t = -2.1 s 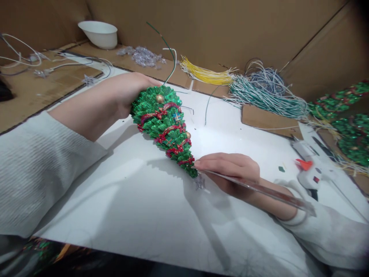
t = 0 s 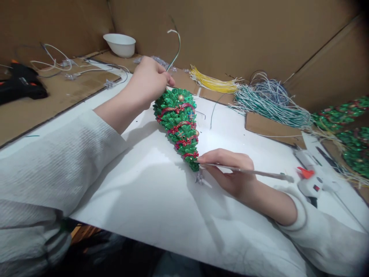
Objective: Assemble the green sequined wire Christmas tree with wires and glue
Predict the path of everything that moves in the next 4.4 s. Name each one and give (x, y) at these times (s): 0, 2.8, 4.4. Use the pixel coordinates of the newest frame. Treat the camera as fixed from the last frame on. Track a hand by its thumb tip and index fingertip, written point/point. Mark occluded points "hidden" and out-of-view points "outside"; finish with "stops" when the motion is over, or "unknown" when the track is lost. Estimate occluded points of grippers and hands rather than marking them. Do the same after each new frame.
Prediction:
pointed pink craft tool: (245, 171) (255, 158) (237, 203)
green and white wire strand: (178, 50) (168, 48) (174, 48)
right hand: (205, 166)/(199, 165) (214, 160)/(206, 156) (210, 174)/(201, 171)

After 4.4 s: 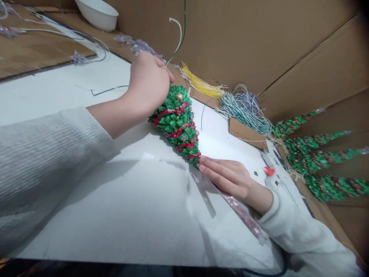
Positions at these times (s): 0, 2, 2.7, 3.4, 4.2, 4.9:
green sequined Christmas tree: (178, 125) (178, 127) (208, 128) (208, 128) (203, 132) (192, 104)
pointed pink craft tool: (236, 206) (276, 148) (314, 158) (271, 160) (255, 169) (285, 121)
left hand: (171, 74)/(177, 84) (176, 69)/(174, 84) (226, 145)/(230, 145) (142, 56)/(137, 54) (178, 92)/(164, 107) (157, 67)/(160, 81)
right hand: (209, 178)/(198, 175) (237, 147)/(238, 141) (247, 153)/(250, 148) (221, 166)/(218, 165) (215, 165)/(213, 168) (246, 134)/(252, 136)

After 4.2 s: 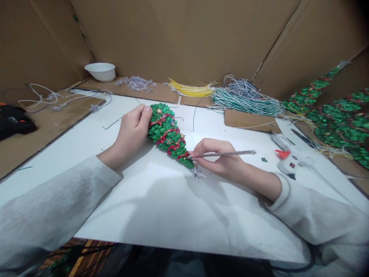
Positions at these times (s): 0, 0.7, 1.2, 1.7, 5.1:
green sequined Christmas tree: (167, 135) (157, 116) (149, 110) (158, 111) hidden
pointed pink craft tool: (222, 154) (260, 100) (270, 111) (285, 128) (285, 128)
left hand: (152, 109)/(146, 123) (134, 97)/(139, 106) (143, 111)/(150, 108) (136, 113)/(150, 109) unknown
right hand: (195, 159)/(194, 162) (233, 123)/(239, 123) (223, 117)/(225, 113) (168, 119)/(174, 120) (231, 112)/(232, 120)

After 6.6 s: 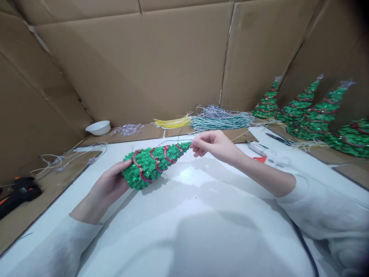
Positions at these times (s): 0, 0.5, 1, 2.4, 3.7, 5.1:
green and white wire strand: (182, 138) (188, 135) (189, 142) (215, 108) (218, 123) (229, 177)
left hand: (134, 160)/(142, 155) (139, 167)/(146, 153) (136, 165)/(141, 151) (140, 166)/(141, 159) (150, 174)/(150, 167) (141, 167)/(143, 161)
right hand: (192, 140)/(193, 150) (193, 139)/(194, 148) (190, 143)/(192, 152) (205, 125)/(200, 127) (213, 119)/(208, 123) (191, 151)/(186, 153)

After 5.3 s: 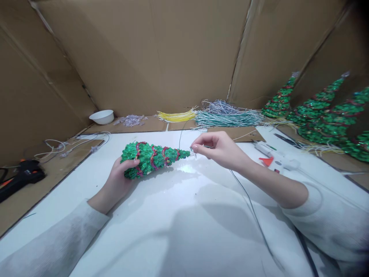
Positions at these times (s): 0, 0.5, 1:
green and white wire strand: (238, 180) (234, 184) (233, 193)

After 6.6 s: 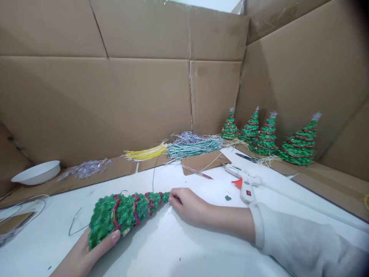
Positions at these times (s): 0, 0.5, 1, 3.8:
green and white wire strand: hidden hidden (257, 251) (265, 269)
left hand: (118, 225)/(115, 221) (117, 227)/(122, 217) (110, 225)/(117, 216) (116, 233)/(122, 227)
right hand: (173, 200)/(175, 207) (171, 195)/(174, 204) (170, 195)/(165, 199) (175, 203)/(172, 211)

